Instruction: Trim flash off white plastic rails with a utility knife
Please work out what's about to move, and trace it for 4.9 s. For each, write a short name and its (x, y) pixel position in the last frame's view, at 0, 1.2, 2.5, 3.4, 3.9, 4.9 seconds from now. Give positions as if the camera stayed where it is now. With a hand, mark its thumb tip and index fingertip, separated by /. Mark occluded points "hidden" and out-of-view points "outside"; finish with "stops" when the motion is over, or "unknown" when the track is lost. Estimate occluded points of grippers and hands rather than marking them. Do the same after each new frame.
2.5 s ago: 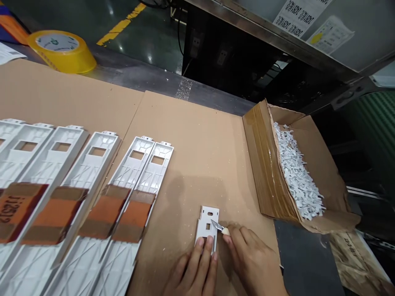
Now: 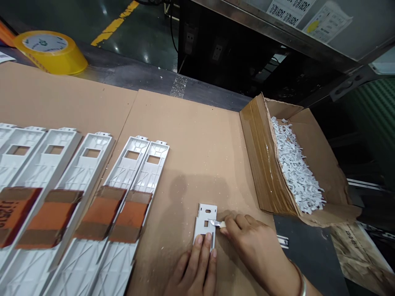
utility knife: (223, 224) (223, 228) (226, 201) (224, 227) (224, 226) (223, 222)
left hand: (209, 275)/(214, 251) (210, 274)/(214, 251) (210, 276)/(214, 252) (216, 278)/(215, 251) stops
right hand: (226, 227)/(230, 229) (227, 231)/(227, 233) (223, 203)/(228, 208) (226, 229)/(229, 234) (226, 228)/(228, 233) (226, 224)/(228, 223)

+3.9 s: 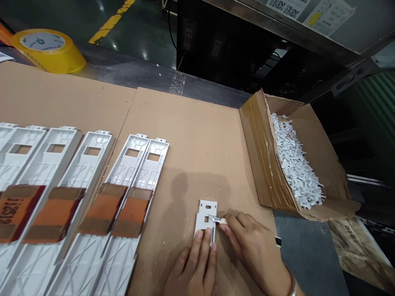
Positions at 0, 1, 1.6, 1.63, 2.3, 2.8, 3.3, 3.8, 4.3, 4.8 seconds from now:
utility knife: (224, 221) (224, 217) (218, 184) (218, 185) (220, 236) (221, 246) (217, 241) (215, 243) (225, 226) (223, 225)
left hand: (217, 272)/(215, 247) (215, 272)/(215, 246) (215, 271)/(215, 246) (215, 272)/(215, 246) (218, 274)/(215, 247) (219, 275)/(215, 246) (219, 275)/(214, 248) (222, 277)/(214, 248) (218, 274)/(216, 244) (218, 273)/(216, 244)
right hand: (225, 223)/(228, 228) (226, 219)/(228, 218) (210, 202)/(218, 209) (209, 203)/(217, 210) (220, 231)/(206, 214) (222, 235)/(209, 227) (215, 229)/(206, 216) (214, 231)/(206, 219) (229, 229)/(227, 232) (226, 227)/(226, 233)

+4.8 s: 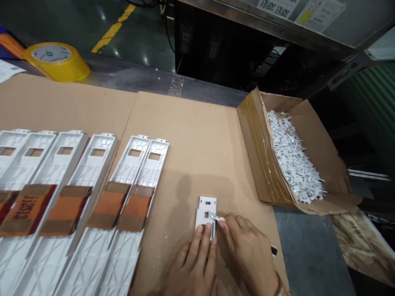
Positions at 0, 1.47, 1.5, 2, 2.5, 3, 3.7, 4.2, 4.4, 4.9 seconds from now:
right hand: (225, 222)/(225, 228) (225, 220)/(224, 226) (226, 219)/(224, 226) (223, 221)/(224, 229) (225, 221)/(227, 227) (232, 218)/(231, 221) (223, 218)/(225, 226) (224, 217)/(225, 224) stops

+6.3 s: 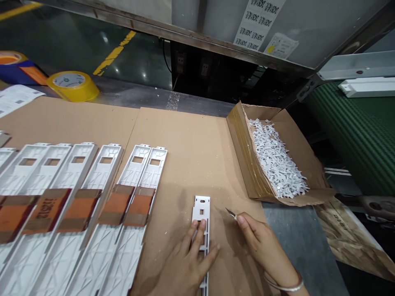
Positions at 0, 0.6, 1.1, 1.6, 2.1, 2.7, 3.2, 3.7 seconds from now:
pair of white plastic rails: (201, 234) (198, 232) (200, 224) stops
utility knife: (238, 219) (281, 237) (220, 216) (219, 216) (218, 216) (221, 210) (220, 186) (216, 176)
left hand: (207, 263)/(215, 243) (190, 264)/(196, 235) (206, 262)/(206, 228) (205, 256)/(205, 228) (204, 255)/(205, 229) (199, 257)/(204, 231) (195, 247)/(204, 230) (197, 251)/(204, 232)
right hand: (238, 217)/(242, 234) (289, 253)/(278, 238) (223, 221)/(219, 218) (218, 216)/(218, 218) (217, 214)/(217, 218) (220, 206)/(223, 207) (212, 189)/(214, 193) (207, 190)/(211, 198)

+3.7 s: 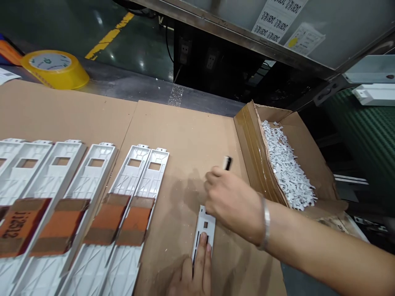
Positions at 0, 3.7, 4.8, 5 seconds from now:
pair of white plastic rails: (204, 234) (168, 197) outside outside
left hand: (199, 268)/(207, 246) (224, 279)/(203, 216) unknown

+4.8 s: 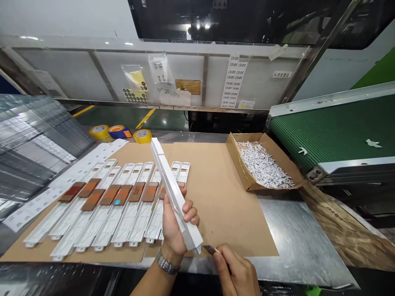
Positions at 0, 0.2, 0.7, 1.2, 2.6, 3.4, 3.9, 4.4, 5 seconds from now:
pair of white plastic rails: (175, 196) (176, 197) (178, 197) (178, 197) (161, 192) (161, 194) (178, 199) (160, 219) (178, 198)
utility knife: (218, 254) (216, 255) (215, 255) (212, 258) (221, 237) (222, 242) (240, 230) (254, 234) (227, 249)
left hand: (170, 195)/(184, 192) (171, 196)/(184, 194) (173, 197)/(186, 195) (174, 195)/(187, 193) (191, 203)/(174, 198) (189, 205)/(174, 200) (187, 209)/(181, 201) (150, 209)/(166, 204) (182, 195)/(183, 194)
right hand: (216, 254)/(214, 266) (215, 255)/(216, 269) (213, 254)/(217, 271) (208, 258)/(214, 276) (221, 245)/(222, 226) (223, 250)/(223, 227) (240, 237)/(239, 220) (237, 232)/(236, 231) (227, 248)/(221, 258)

